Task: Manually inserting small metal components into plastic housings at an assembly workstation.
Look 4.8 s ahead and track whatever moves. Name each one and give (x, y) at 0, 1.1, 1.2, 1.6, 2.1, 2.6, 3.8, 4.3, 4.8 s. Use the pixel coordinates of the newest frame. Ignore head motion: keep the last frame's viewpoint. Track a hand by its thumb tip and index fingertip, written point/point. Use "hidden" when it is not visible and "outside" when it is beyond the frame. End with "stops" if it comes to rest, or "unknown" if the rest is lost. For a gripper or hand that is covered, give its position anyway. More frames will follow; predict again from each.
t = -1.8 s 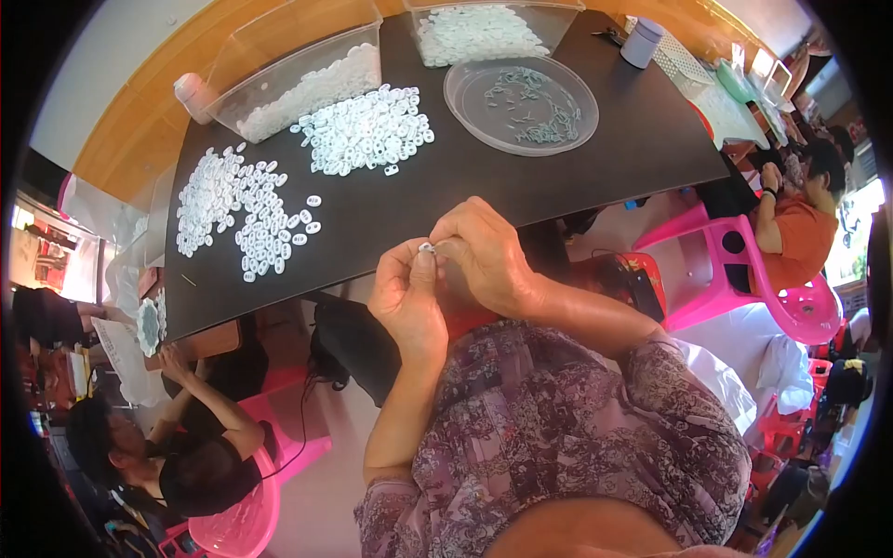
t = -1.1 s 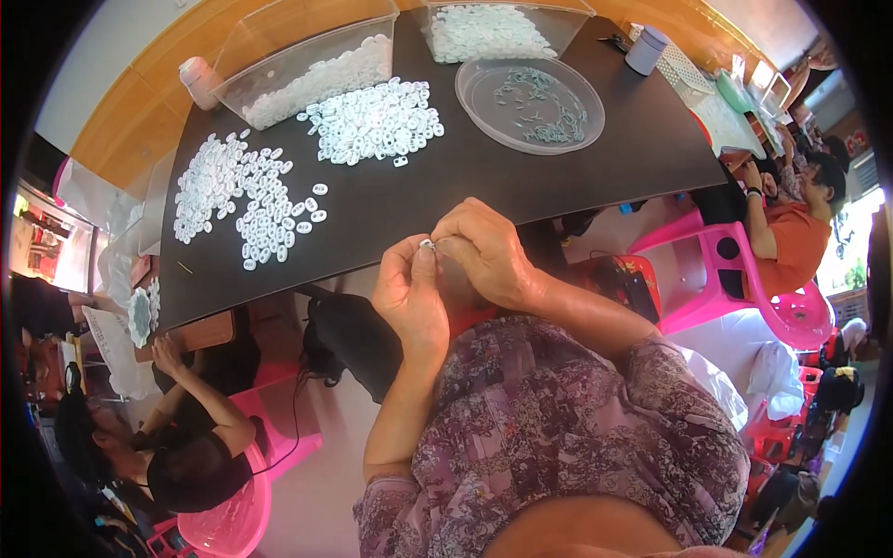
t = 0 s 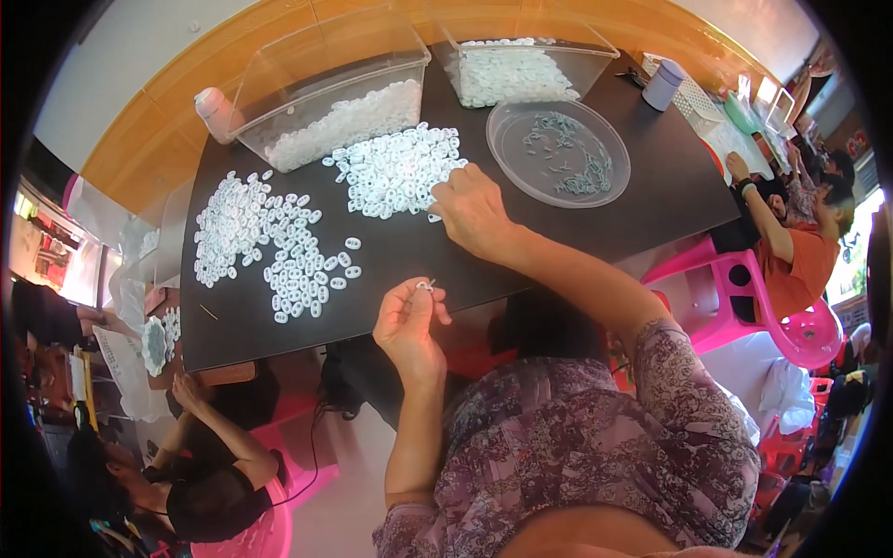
white oval plastic housing: (423, 286) (430, 273) (430, 275) (435, 275) (451, 277) (451, 283) (449, 282) (456, 285) (456, 285)
small metal pin: (431, 283) (437, 272) (437, 273) (441, 274) (457, 275) (458, 281) hidden hidden hidden
white oval plastic housing: (435, 216) (444, 260) (445, 262) (453, 265) (462, 259) (461, 266) (454, 278) stops
left hand: (420, 286)/(423, 281) (429, 272)/(433, 270) (428, 273)/(433, 271) (432, 276)/(435, 270) (450, 279)/(445, 267) (453, 284)/(449, 274) (445, 283)/(438, 268) stops
right hand: (438, 207)/(443, 201) (455, 260)/(450, 252) (456, 261)/(452, 254) (464, 270)/(455, 262) (474, 263)/(466, 255) (472, 271)/(467, 264) (470, 291)/(459, 268) stops

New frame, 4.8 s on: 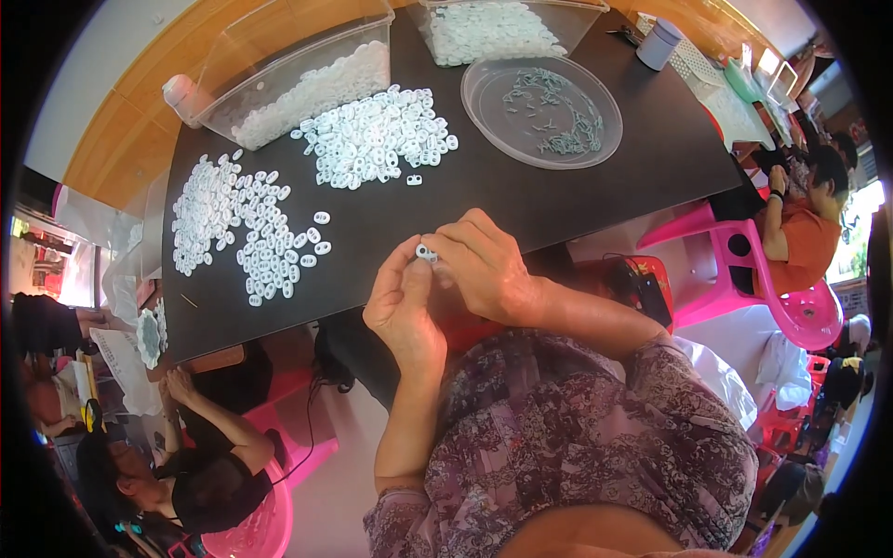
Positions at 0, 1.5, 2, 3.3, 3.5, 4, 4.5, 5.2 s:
white oval plastic housing: (428, 257) (424, 268) (423, 278) (420, 262) (425, 253) hidden hidden hidden
white oval plastic housing: (424, 251) (421, 263) (421, 272) (420, 259) (423, 253) hidden hidden hidden
white oval plastic housing: (414, 180) (414, 180) (414, 180) (414, 180) (414, 180) (414, 180) (414, 194) (414, 213)
left hand: (417, 262)/(414, 242) (407, 271)/(407, 255) (406, 283)/(409, 266) (410, 262)/(414, 247) (415, 256)/(414, 237) (390, 227)/(385, 213) (417, 201)/(421, 194) (415, 214)/(405, 200)
right hand: (446, 266)/(433, 237) (435, 274)/(427, 248) (433, 283)/(427, 258) (436, 265)/(428, 252) (436, 252)/(434, 245) (477, 11)/(479, 1) outside (444, 201)/(438, 192)

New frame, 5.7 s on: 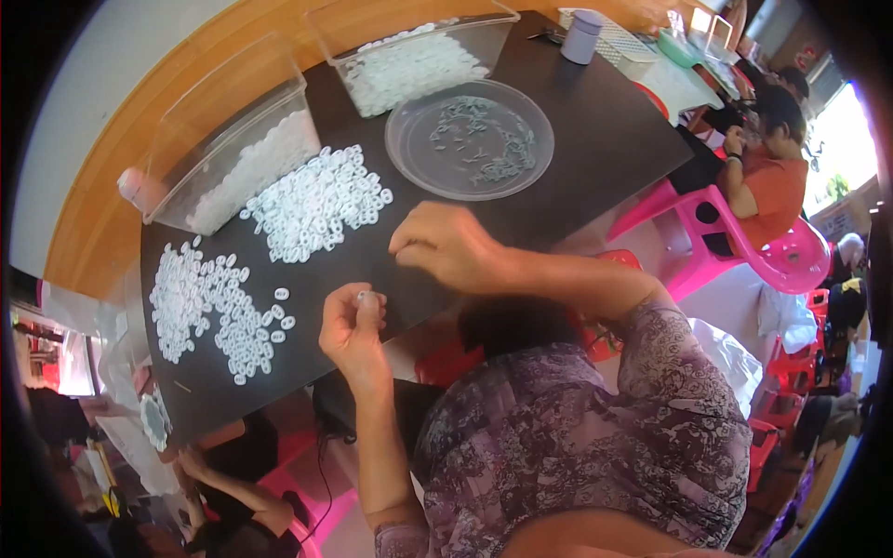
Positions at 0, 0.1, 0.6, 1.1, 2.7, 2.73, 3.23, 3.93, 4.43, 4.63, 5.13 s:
white oval plastic housing: (363, 296) (365, 295) (373, 291) (374, 291) (374, 312) (375, 312) (364, 317) (358, 314) (348, 304) stops
small metal pin: hidden hidden hidden hidden (381, 306) (382, 306) (375, 305) (368, 305) (361, 294) stops
left hand: (371, 290)/(368, 287) (371, 291)/(370, 286) (376, 292)/(363, 276) (376, 292)/(369, 280) (380, 313)/(377, 302) (381, 313)/(378, 303) (368, 315)/(366, 305) (363, 313)/(363, 304) (352, 302)/(350, 292) stops
right hand: (406, 250)/(405, 245) (433, 198)/(434, 197) (454, 142)/(446, 144) (431, 161)/(433, 160) (389, 308)/(384, 297) (389, 309)/(384, 299) (384, 306)/(378, 299) (375, 303)/(377, 302) (394, 213)/(380, 215) (400, 216)/(393, 219) (388, 229)/(392, 221)

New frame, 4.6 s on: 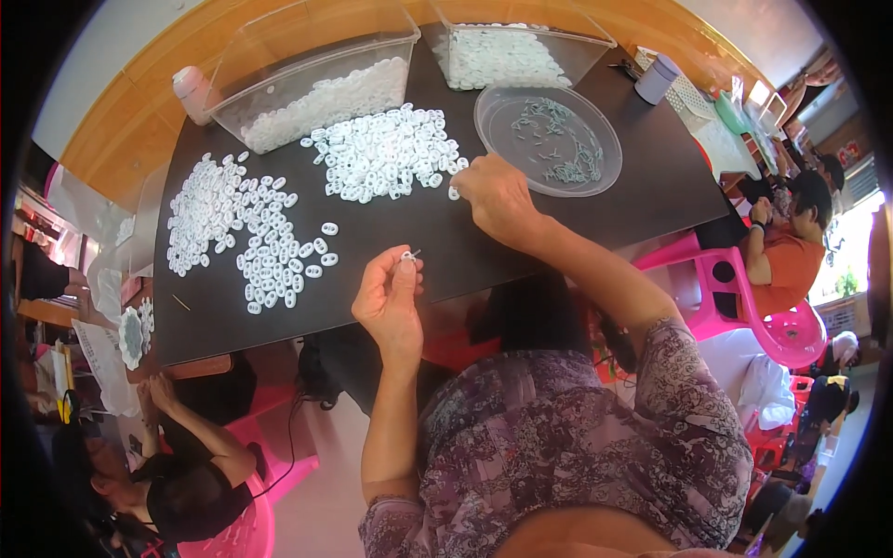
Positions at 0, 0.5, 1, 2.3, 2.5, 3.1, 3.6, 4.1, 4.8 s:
white oval plastic housing: (407, 257) (406, 257) (404, 260) (412, 272) (409, 273) (412, 277) (416, 279) stops
small metal pin: (416, 252) (414, 253) (412, 256) (419, 272) (417, 272) (420, 271) (423, 274) hidden hidden
white oval plastic housing: (453, 193) (451, 194) (437, 242) (429, 257) (430, 259) (432, 260) (428, 263) (423, 271) (426, 273)
left hand: (406, 258)/(404, 248) (405, 260)/(403, 248) (404, 264)/(400, 251) (411, 273)/(411, 265) (409, 275)/(407, 267) (411, 279)/(410, 270) (414, 281)/(413, 272) (416, 284)/(413, 272) (421, 280)/(420, 270)
right hand: (467, 189)/(460, 191) (452, 199)/(459, 192) (442, 238)/(434, 227) (433, 259)/(421, 255) (438, 256)/(428, 254) (439, 256)/(425, 250) (438, 261)/(425, 255) (431, 267)/(428, 267) (435, 269)/(431, 267)

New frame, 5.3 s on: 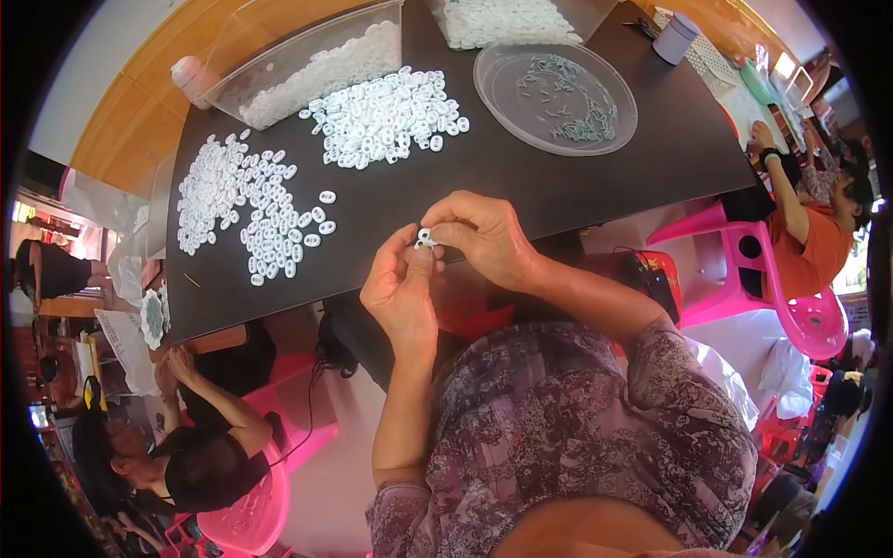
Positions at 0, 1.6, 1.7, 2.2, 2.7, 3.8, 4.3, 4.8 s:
white oval plastic housing: (421, 244) (429, 241) (429, 241) (430, 244) (428, 250) (433, 260) (426, 259) (421, 267)
white oval plastic housing: (426, 236) (425, 234) (425, 233) (428, 238) (425, 243) (425, 250) (421, 253) (418, 260)
left hand: (425, 245)/(414, 226) (419, 239)/(418, 228) (418, 239)/(416, 228) (418, 244)/(418, 231) (418, 249)/(412, 233) (423, 258)/(413, 238) (413, 260)/(409, 244) (404, 273)/(406, 255)
right hand: (437, 231)/(430, 231) (446, 246)/(428, 227) (445, 248)/(429, 224) (442, 248)/(432, 225) (438, 257)/(426, 230) (441, 249)/(429, 242) (437, 268)/(421, 246) (428, 277)/(418, 251)

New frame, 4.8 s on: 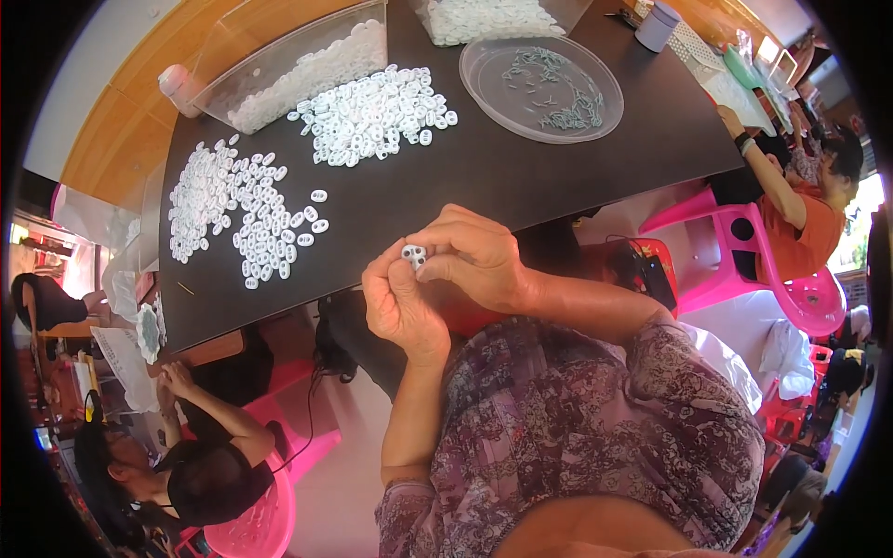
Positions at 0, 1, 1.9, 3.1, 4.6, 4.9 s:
left hand: (400, 266)/(401, 249) (403, 278)/(401, 260) (400, 274)/(397, 258) (396, 173)/(408, 153) (415, 176)/(419, 162) (411, 179)/(415, 161)
right hand: (423, 269)/(412, 243) (422, 273)/(415, 251) (417, 272)/(415, 253) outside (526, 104)/(521, 97) (570, 97)/(568, 92)

